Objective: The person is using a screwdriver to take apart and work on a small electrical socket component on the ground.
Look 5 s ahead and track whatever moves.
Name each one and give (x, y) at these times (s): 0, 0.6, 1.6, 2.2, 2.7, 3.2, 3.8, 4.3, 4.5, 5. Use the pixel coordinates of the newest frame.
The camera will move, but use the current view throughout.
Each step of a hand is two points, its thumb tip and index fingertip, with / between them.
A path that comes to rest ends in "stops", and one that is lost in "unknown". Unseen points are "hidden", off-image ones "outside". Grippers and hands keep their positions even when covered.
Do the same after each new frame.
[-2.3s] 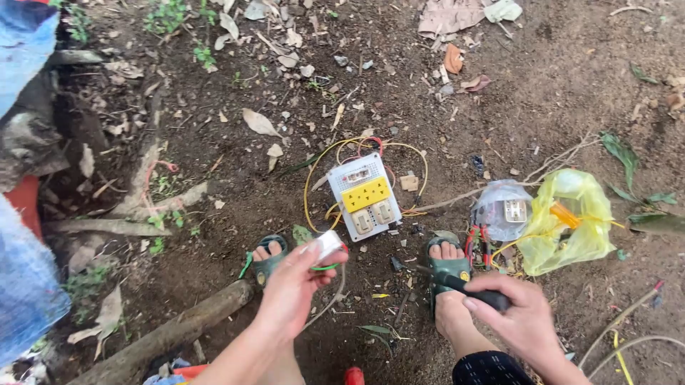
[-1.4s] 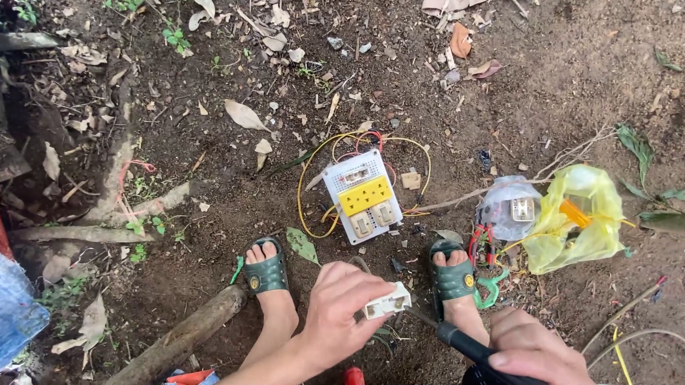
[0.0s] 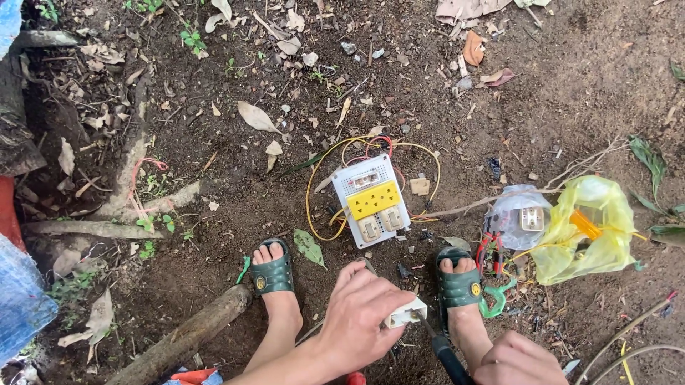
small white socket with attached cable: (406, 313) (406, 317) (385, 312) (382, 312) (378, 304) (378, 299) (375, 272) (382, 273) (386, 277) (389, 283)
black-handled screwdriver: (447, 358) (458, 352) (456, 351) (450, 355) (436, 341) (454, 356) hidden hidden hidden hidden
left hand: (403, 317)/(411, 297) (411, 318)/(414, 301) (397, 326)/(404, 302) (398, 325)/(403, 302) (389, 318)/(395, 272) (386, 311)/(394, 284) (382, 287)/(380, 238) (389, 289)/(392, 243) (392, 292)/(397, 248) (395, 300)/(401, 259)
right hand: (471, 374)/outside (454, 378)/(468, 356) (453, 366)/(446, 346) (439, 366)/(441, 352) (430, 356)/(431, 339) (441, 374)/(445, 352) (442, 268)/(442, 249) (464, 276)/(465, 255) (442, 263)/(453, 250) (441, 258)/(441, 240)

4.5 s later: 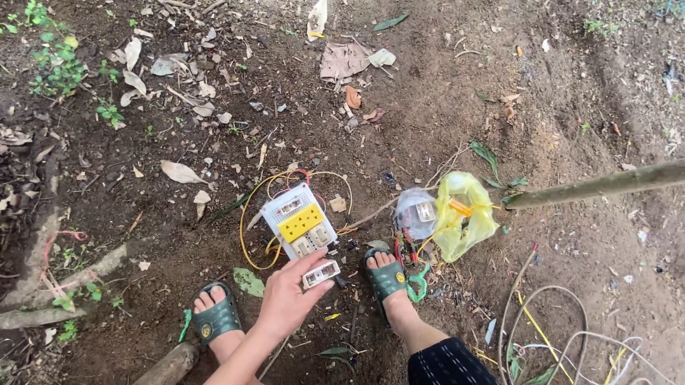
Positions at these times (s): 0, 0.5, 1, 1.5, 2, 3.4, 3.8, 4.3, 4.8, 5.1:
small white socket with attached cable: (320, 275) (322, 277) (325, 276) (325, 294) (316, 294) (320, 313) (320, 321) (314, 318) (312, 316) (298, 294)
black-handled screwdriver: hidden hidden hidden (544, 331) (379, 293) (342, 322) (350, 323) (343, 320) (346, 323) (355, 302)
left hand: (328, 286)/(324, 249) (330, 289)/(328, 255) (335, 287)/(336, 260) (332, 302)/(337, 278) (324, 299)/(323, 272) (331, 320)/(333, 296) (330, 327)/(331, 305) (322, 321)/(320, 305) (319, 316)/(317, 302) (310, 299)/(307, 278)
right hand: (371, 264)/(379, 253) (376, 268)/(372, 253) (374, 272)/(371, 254) (363, 268)/(362, 263) (380, 309)/(377, 298) (358, 349)/(350, 348) (355, 341)/(359, 340) (378, 322)/(351, 310) (380, 334)/(348, 312) (365, 320)/(357, 293)

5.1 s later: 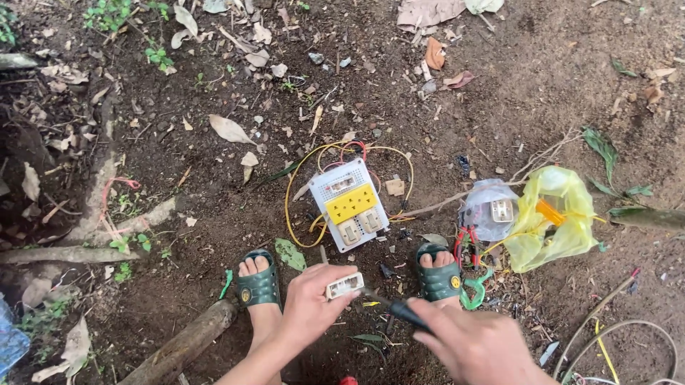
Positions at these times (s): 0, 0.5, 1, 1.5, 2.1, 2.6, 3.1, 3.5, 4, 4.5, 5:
small white socket with attached cable: (345, 286) (359, 299) (365, 306) (370, 308) (370, 303) (379, 308) (380, 307) (382, 312) (375, 302) (347, 247) (363, 263)
black-handled screwdriver: (409, 313) (417, 331) (415, 332) (413, 337) (441, 333) (438, 332) (432, 338) (436, 334) (434, 332) (417, 271) (419, 281)
left hand: (357, 294)/(356, 271) (365, 306)/(373, 281) (377, 317)/(381, 288) (381, 317)/(386, 290) (380, 311)/(383, 283) (385, 315)/(389, 288) (384, 315)/(382, 286) (397, 323)/(386, 298) (388, 315)/(387, 295) (338, 240)/(356, 229) (350, 249)/(372, 249)
right hand: (418, 335)/(413, 303) (419, 344)/(415, 319) (413, 350)/(425, 335) (408, 355)/(418, 337) (428, 347)/(442, 332) (426, 339)/(440, 331) (418, 355)/(428, 334) (426, 347)/(437, 338) (431, 351)/(436, 346) (386, 268)/(378, 257) (385, 275)/(383, 287)

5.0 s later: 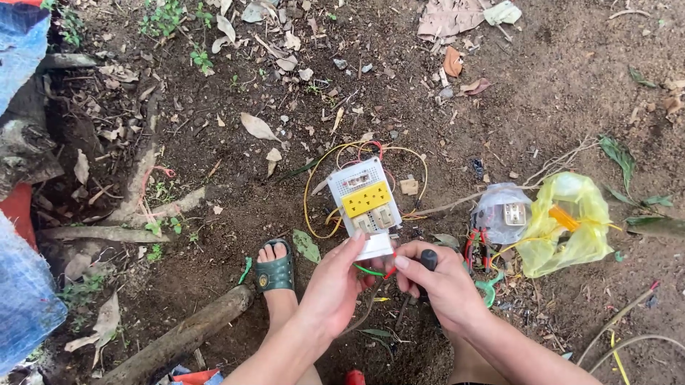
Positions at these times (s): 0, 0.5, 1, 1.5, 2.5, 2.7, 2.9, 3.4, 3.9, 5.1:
small white socket with attached cable: (374, 247) (379, 242) (383, 242) (387, 242) (416, 249) (417, 252) (418, 258) (403, 294) (392, 286) (400, 293)
black-handled screwdriver: (426, 267) (429, 269) (429, 273) (432, 274) (445, 274) (445, 275) (448, 275) (444, 292) (499, 313) (466, 325)
left hand: (362, 233)/(383, 235) (372, 244)/(374, 237) (378, 245)/(381, 234) (385, 252)/(381, 232) (394, 264)/(395, 245) (394, 270)/(396, 248) (398, 278)/(401, 250) (415, 311)/(421, 259) (405, 294)/(412, 263) (412, 300)/(414, 273)
right hand: (394, 260)/(392, 271) (399, 257)/(397, 268) (403, 258)/(400, 263) (408, 256)/(400, 248) (425, 259)/(413, 251) (426, 264)/(412, 253) (432, 270)/(417, 252) (416, 304)/(409, 273) (544, 346)/(497, 311) (457, 345)/(459, 321)

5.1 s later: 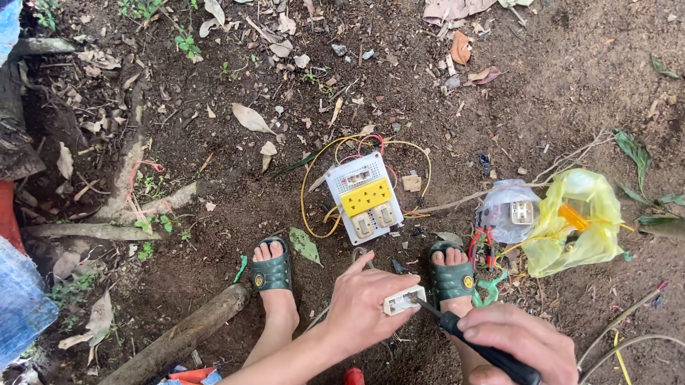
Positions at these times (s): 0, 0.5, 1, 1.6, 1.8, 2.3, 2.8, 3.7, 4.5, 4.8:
small white socket with attached cable: (404, 301) (400, 294) (402, 295) (382, 286) (371, 288) (366, 288) (359, 286) (353, 286) (372, 290) (379, 290)
black-handled screwdriver: (476, 342) (434, 331) (427, 338) (558, 347) hidden hidden hidden hidden (591, 381) (567, 338)
left hand: (416, 308)/(419, 279) (413, 298)/(412, 272) (425, 302)/(413, 273) (408, 295)/(397, 267) (396, 299)/(387, 268) (394, 299)/(386, 270) (385, 296)/(380, 267) (378, 296)/(374, 266) (391, 300)/(395, 268) (394, 295)/(400, 269)
right hand: (467, 365)/(469, 338) (434, 361)/(439, 343) (423, 363)/(429, 351) (563, 349)/(559, 362) (435, 262)/(438, 246) (430, 263)/(427, 248) (431, 264)/(425, 248) (427, 263)/(424, 248) (429, 265)/(426, 249) (567, 357)/(544, 328)

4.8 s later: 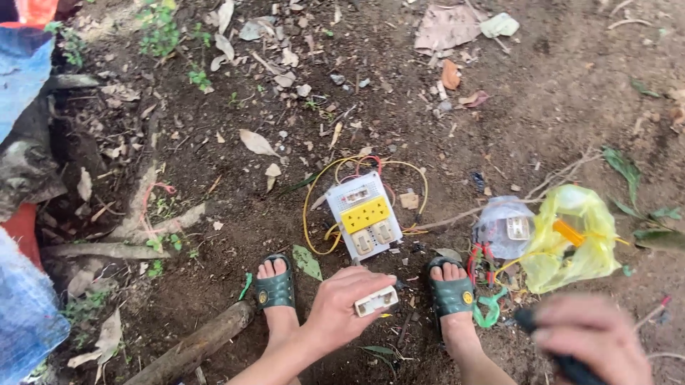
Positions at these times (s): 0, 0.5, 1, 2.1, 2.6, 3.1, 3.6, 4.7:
small white socket with attached cable: (376, 302) (369, 302) (325, 264) (360, 266) (366, 270) (373, 264) (385, 273) (400, 316)
black-handled screwdriver: (551, 344) (454, 339) (476, 311) (405, 300) (407, 301) (413, 302) (443, 291) (500, 366)
left hand: (390, 307)/(394, 280) (385, 308)/(387, 285) (335, 275)/(333, 250) (355, 271)/(361, 257) (364, 278)/(367, 262) (389, 302)/(394, 279) (400, 300)/(404, 309) (401, 322)/(409, 299)
right hand: (551, 362)/(530, 335) (441, 352)/(446, 335) (459, 316)/(461, 301) (378, 306)/(381, 308) (381, 307)/(379, 301) (385, 306)/(383, 303) (417, 293)/(409, 276) (530, 382)/(493, 360)

